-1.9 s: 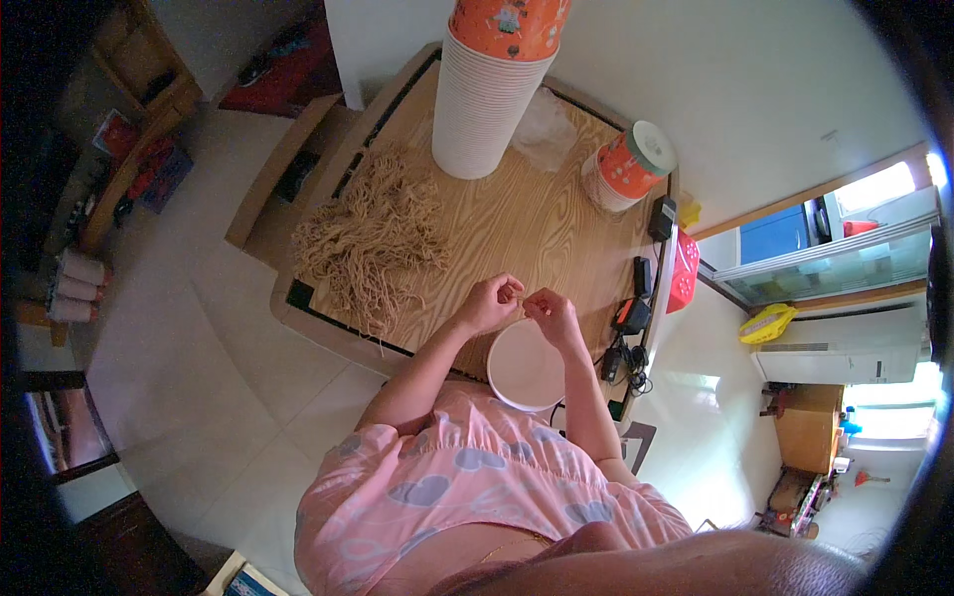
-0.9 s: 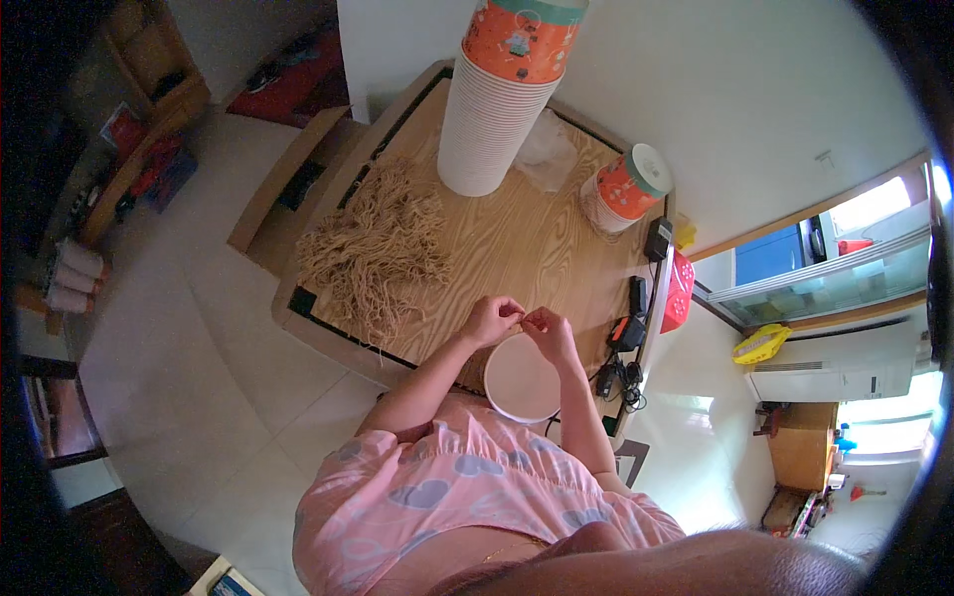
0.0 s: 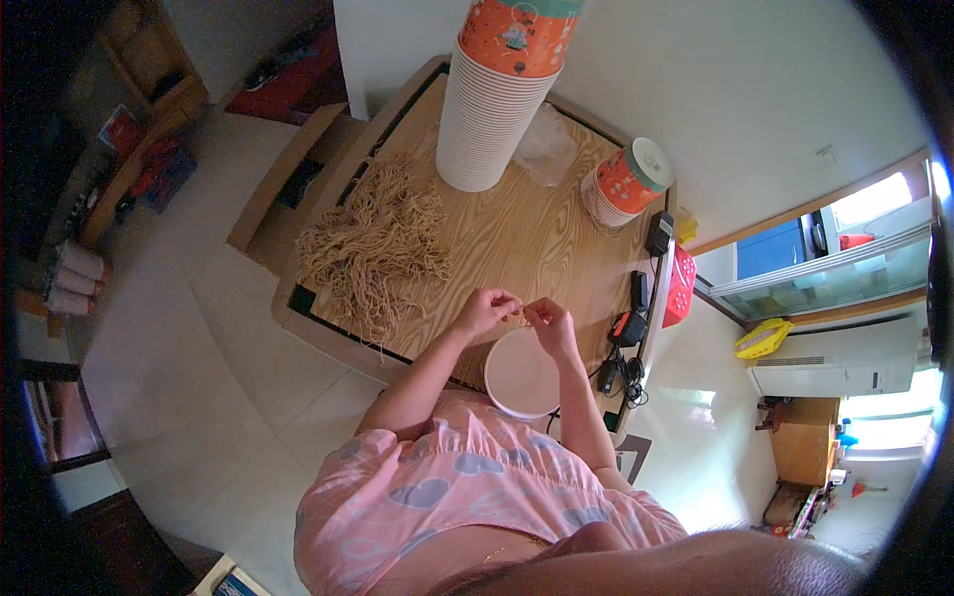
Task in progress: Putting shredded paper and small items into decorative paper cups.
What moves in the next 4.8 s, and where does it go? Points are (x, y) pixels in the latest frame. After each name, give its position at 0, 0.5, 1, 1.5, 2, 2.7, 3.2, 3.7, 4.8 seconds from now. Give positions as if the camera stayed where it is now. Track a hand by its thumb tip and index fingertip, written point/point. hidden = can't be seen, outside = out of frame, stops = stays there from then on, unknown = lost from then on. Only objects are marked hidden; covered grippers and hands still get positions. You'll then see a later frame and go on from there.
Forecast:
piece of tan twine: (520, 311) (523, 307) (529, 303) (529, 300) (536, 305) (531, 302) (538, 303) (508, 275) (527, 306)
left hand: (516, 303)/(517, 306) (522, 299)/(516, 300) (520, 299)/(517, 300) (531, 305)/(527, 302) (529, 303)/(527, 303) (529, 287)/(525, 288) (541, 289)/(535, 289) (485, 237)/(482, 229) (527, 295)/(525, 295)
right hand: (529, 312)/(528, 313) (527, 308)/(531, 308) (535, 306)/(536, 311) (538, 299)/(538, 299) (544, 298)/(541, 300) (540, 303)/(535, 304) (542, 299)/(536, 305) (543, 312)/(540, 317) (538, 315)/(535, 323)

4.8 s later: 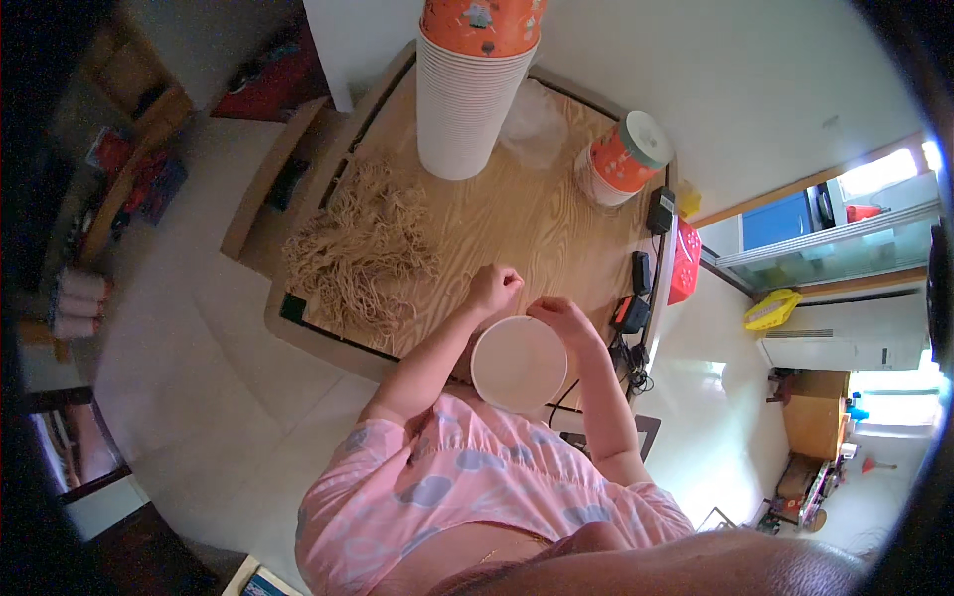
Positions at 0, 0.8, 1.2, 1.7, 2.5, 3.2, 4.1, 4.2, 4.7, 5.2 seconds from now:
orange paper tub with white interior: (519, 364) (511, 370) (508, 373) (511, 368) (513, 366) (517, 363) (514, 313) (519, 302) (516, 339) (520, 343)
piece of tan twine: (522, 298) (529, 335) (519, 348) (519, 348) (517, 343) (519, 343) (540, 317) (531, 314) (500, 331) (536, 324)
left hand: (522, 287)/(520, 286) (521, 331)/(535, 320) (517, 342)/(513, 338) (513, 337)/(511, 337) (515, 333)/(516, 332) (518, 331)/(517, 327) (530, 321)/(527, 318) (512, 318)/(511, 316) (502, 307)/(504, 302) (525, 308)/(527, 307)
right hand: (533, 308)/(531, 315) (539, 342)/(540, 336) (534, 361)/(529, 348) (529, 360)/(532, 346) (527, 359)/(528, 344) (535, 355)/(536, 342) (548, 322)/(562, 316) (548, 322)/(562, 318) (510, 382)/(506, 387) (534, 349)/(532, 350)

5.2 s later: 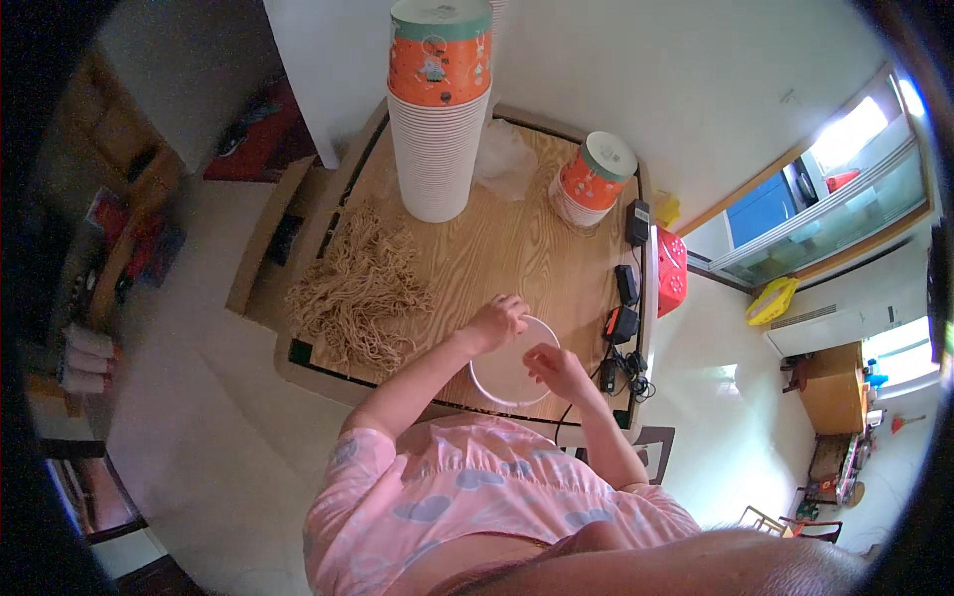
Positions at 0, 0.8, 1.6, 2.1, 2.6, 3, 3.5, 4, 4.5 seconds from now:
orange paper tub with white interior: (513, 361) (489, 354) stops
piece of tan twine: (528, 343) (541, 341) (557, 327) (530, 324) (521, 321) (523, 326) (529, 336) stops
left hand: (516, 330)/(518, 330) (518, 365)/(518, 366) (506, 381)/(512, 360) (529, 325)/(532, 325) (525, 337)/(521, 308) (520, 333)/(519, 333) stops
right hand: (527, 365)/(526, 367) (561, 313)/(555, 313) (590, 302)/(583, 298) (528, 334)/(522, 326) (528, 331)/(521, 326) (531, 332)/(526, 326) (542, 319)/(534, 348) (529, 339)/(527, 325) (538, 334)/(539, 328)

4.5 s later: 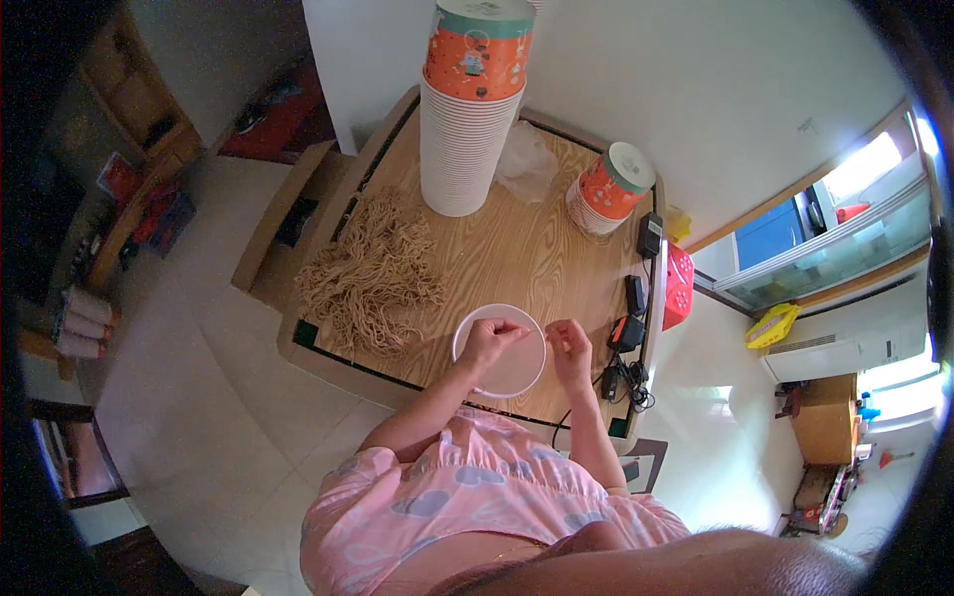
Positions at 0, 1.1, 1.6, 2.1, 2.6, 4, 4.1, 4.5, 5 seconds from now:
piece of tan twine: (540, 334) (533, 335) (526, 330) (535, 319) (539, 332) (510, 323) (511, 322) (527, 312) (529, 313)
left hand: (525, 333)/(523, 335) (527, 332)/(526, 334) (524, 330)/(523, 334) (530, 321)/(529, 321) (534, 337)/(531, 334) (494, 323)/(493, 326) (494, 324)/(493, 328) (497, 320)/(495, 322) (500, 319)/(500, 320)
right hand: (547, 334)/(549, 329) (539, 339)/(540, 334) (532, 333)/(534, 329) (539, 321)/(542, 325) (543, 329)/(545, 340) (525, 336)/(521, 318) stops

